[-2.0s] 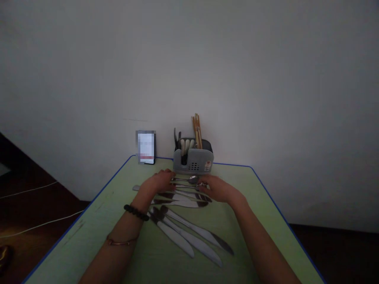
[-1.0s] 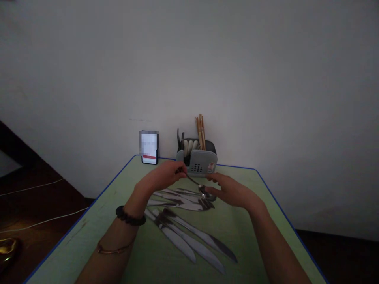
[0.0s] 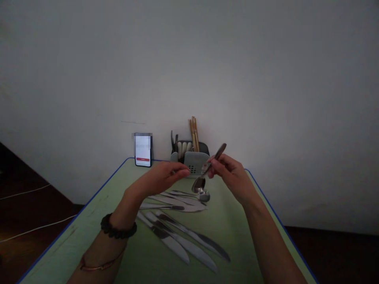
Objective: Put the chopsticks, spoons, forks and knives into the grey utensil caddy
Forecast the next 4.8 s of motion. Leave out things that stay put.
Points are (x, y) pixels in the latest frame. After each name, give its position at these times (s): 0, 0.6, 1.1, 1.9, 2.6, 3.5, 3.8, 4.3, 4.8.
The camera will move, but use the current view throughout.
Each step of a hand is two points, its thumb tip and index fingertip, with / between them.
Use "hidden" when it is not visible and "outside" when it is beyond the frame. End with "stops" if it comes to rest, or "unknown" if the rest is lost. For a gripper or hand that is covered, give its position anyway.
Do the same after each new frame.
metal spoon: (208, 168) (198, 169) (198, 168) (197, 164) (178, 148) hidden hidden hidden hidden
left hand: (189, 171)/(188, 175) (185, 176)/(182, 185) (184, 182)/(182, 178) (183, 180)/(176, 175) (172, 166)/(172, 154) (172, 169)/(171, 155) (171, 169)/(171, 156) (178, 189)/(180, 182) (170, 195)/(173, 190)
right hand: (211, 160)/(208, 163) (218, 157)/(212, 162) (217, 157)/(211, 163) (213, 157)/(208, 156) (176, 131)/(175, 135) (167, 149)/(170, 147) (169, 146)/(170, 144) (196, 181)/(194, 182) (194, 197)/(191, 191)

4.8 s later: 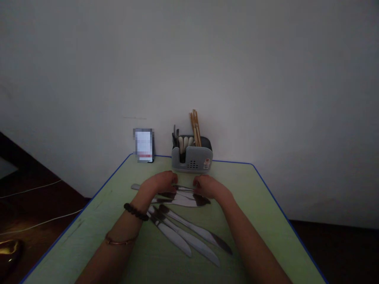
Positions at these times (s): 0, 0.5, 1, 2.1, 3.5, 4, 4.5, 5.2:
metal spoon: (187, 188) (185, 188) (204, 174) (191, 161) (168, 133) (170, 138) (169, 140) hidden
left hand: (172, 190)/(175, 185) (173, 189)/(175, 186) (182, 162)/(183, 162) (186, 179)/(183, 177) (170, 141)/(172, 139) (171, 144)/(173, 141) (172, 145)/(172, 142) (169, 146)/(168, 141)
right hand: (196, 191)/(193, 186) (192, 191)/(191, 190) (207, 174)/(206, 177) (209, 147)/(206, 152) (175, 133)/(175, 138) (175, 142)/(177, 146) (174, 143)/(174, 143) (180, 138)/(179, 137)

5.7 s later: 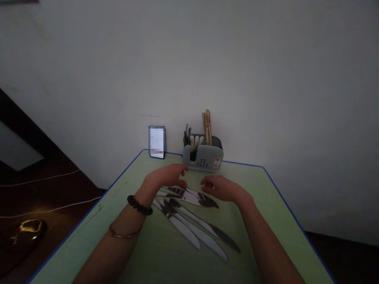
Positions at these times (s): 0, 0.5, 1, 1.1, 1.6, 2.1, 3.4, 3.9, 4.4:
steel table knife: (192, 193) (194, 192) (197, 180) (198, 174) (203, 175) (204, 167) (221, 153) stops
left hand: (184, 184)/(187, 173) (171, 186)/(176, 182) (186, 175)/(186, 175) (190, 171)/(189, 171) (190, 175)/(193, 168) (198, 165)/(194, 162) (199, 163)/(197, 162) (194, 162)/(191, 160) (194, 161)/(197, 158)
right hand: (203, 187)/(201, 186) (206, 198)/(205, 193) (201, 184)/(203, 186) (201, 179)/(204, 181) (210, 178)/(217, 183) (206, 171)/(206, 171) (240, 141)/(236, 143) (242, 139)/(236, 141) (234, 143)/(231, 144)

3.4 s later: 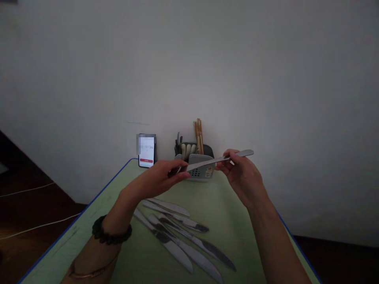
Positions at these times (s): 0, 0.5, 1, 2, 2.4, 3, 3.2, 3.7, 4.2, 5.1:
left hand: (190, 174)/(188, 173) (185, 173)/(182, 170) (186, 172)/(188, 168) (186, 170)/(181, 177) (185, 169)/(183, 179) (186, 168)/(182, 175) (185, 168)/(182, 175) (181, 171)/(179, 179) (181, 172)/(179, 180) (179, 176)/(178, 179)
right hand: (230, 152)/(227, 153) (232, 149)/(227, 150) (224, 153)/(222, 153) (228, 152)/(223, 154) (230, 149)/(224, 153) (230, 149)/(224, 154) (230, 149)/(224, 153) (238, 147)/(233, 152) stops

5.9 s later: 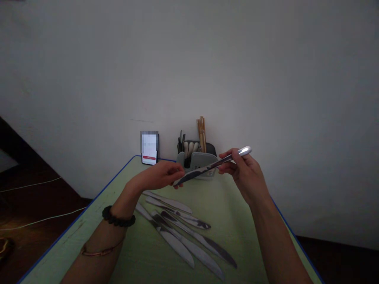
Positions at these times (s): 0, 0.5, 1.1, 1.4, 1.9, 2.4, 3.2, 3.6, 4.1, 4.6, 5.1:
steel table knife: (213, 166) (216, 161) (205, 126) (188, 137) (188, 143) stops
steel table knife: (182, 216) (182, 216) (182, 216) (182, 216) (182, 216) (182, 216) (182, 216) (180, 207) (192, 190) (194, 197) (198, 196)
steel table knife: (166, 201) (166, 201) (166, 201) (166, 201) (166, 201) (166, 201) (166, 201) (160, 197) (174, 192) (182, 190) (182, 190)
steel table knife: (198, 237) (198, 237) (198, 237) (198, 237) (198, 237) (198, 237) (198, 237) (187, 219) (203, 209) (207, 213) (219, 218)
steel table knife: (190, 245) (190, 245) (190, 245) (190, 245) (190, 245) (190, 245) (190, 245) (181, 227) (194, 212) (198, 215) (207, 219)
steel table knife: (166, 235) (166, 235) (166, 235) (166, 235) (166, 235) (166, 235) (166, 235) (167, 237) (180, 222) stops
left hand: (186, 175)/(182, 181) (190, 177)/(183, 178) (179, 163)/(180, 149) (178, 167)/(182, 151) (178, 168)/(181, 151) (178, 169)/(181, 151) (178, 174)/(180, 154) (174, 197)/(178, 186) (188, 212)/(190, 190) (186, 211)/(187, 204) (183, 202)/(186, 193)
right hand: (232, 148)/(226, 154) (228, 150)/(225, 151) (212, 109)/(217, 103) (186, 124)/(188, 124) (187, 130)/(185, 128) (189, 127)/(188, 128) (194, 144)/(191, 140) (184, 242)/(187, 210) (204, 209)/(204, 191) (209, 207)/(213, 203) (217, 198)/(217, 205)

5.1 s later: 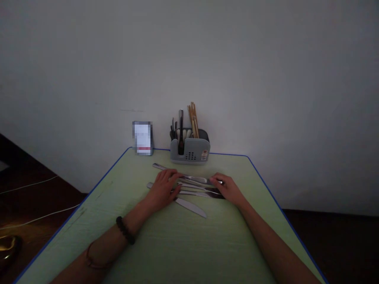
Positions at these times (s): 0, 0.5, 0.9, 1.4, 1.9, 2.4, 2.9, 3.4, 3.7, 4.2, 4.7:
steel table knife: (193, 179) (195, 181) (192, 183) (192, 148) (194, 147) (195, 155) (221, 147) (215, 143) (207, 146) (205, 149) (203, 145)
left hand: (179, 185)/(182, 177) (178, 184)/(180, 181) (179, 184)/(180, 183) (179, 145)/(178, 145) (178, 145)/(180, 142) (183, 152)/(185, 151) (183, 153)/(182, 155) (188, 164)/(179, 174) (182, 162)/(178, 169) (183, 164)/(177, 167) (179, 162)/(177, 171)
right hand: (210, 178)/(210, 185) (214, 174)/(214, 183) (207, 180)/(207, 183) (207, 161)/(207, 163) (207, 157)/(207, 162) (204, 159)/(204, 167) (224, 136)/(218, 142) (232, 131)/(228, 135) (227, 134)/(224, 130) (226, 136)/(223, 132) (227, 131)/(224, 133)

